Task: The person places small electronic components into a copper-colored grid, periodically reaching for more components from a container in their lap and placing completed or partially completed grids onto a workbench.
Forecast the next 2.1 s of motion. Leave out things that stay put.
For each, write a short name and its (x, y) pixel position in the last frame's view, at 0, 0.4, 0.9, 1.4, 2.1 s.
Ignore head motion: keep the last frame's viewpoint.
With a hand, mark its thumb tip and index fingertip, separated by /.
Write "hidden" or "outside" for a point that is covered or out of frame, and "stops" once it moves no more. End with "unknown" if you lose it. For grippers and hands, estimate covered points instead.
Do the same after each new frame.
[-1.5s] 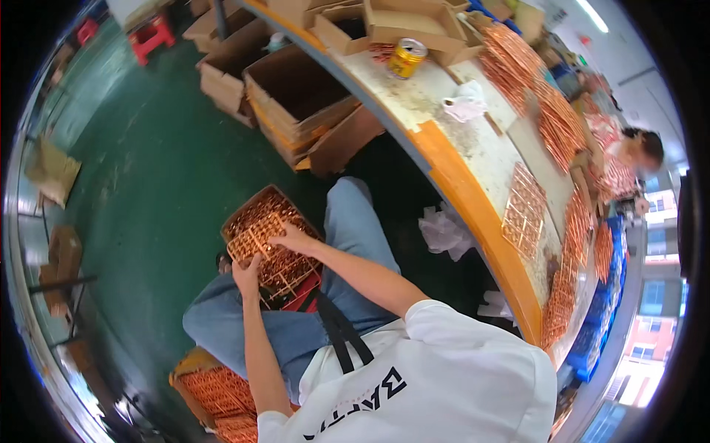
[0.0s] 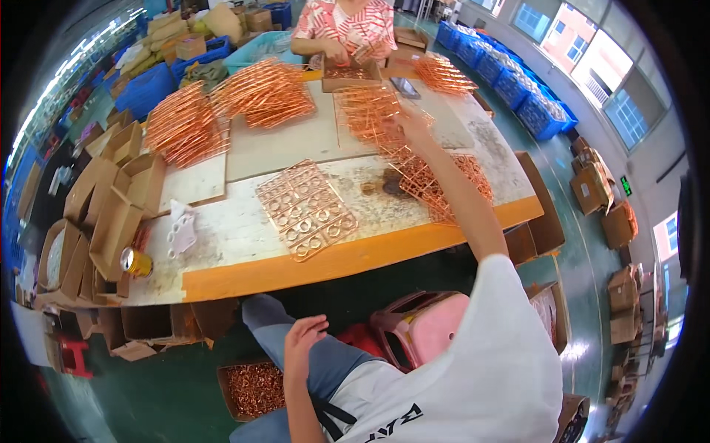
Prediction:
copper-colored grid with rings: (375, 114) (406, 127) (382, 182) (241, 391) (243, 404)
left hand: (313, 331)/(316, 320) (289, 348)/(290, 342) (339, 303)/(322, 275) (254, 406)/(250, 407) (252, 416)/(247, 414)
right hand: (395, 113)/(394, 107) (433, 164)/(446, 155) (418, 172)/(422, 175) (254, 383)/(249, 382) (247, 403)/(248, 401)

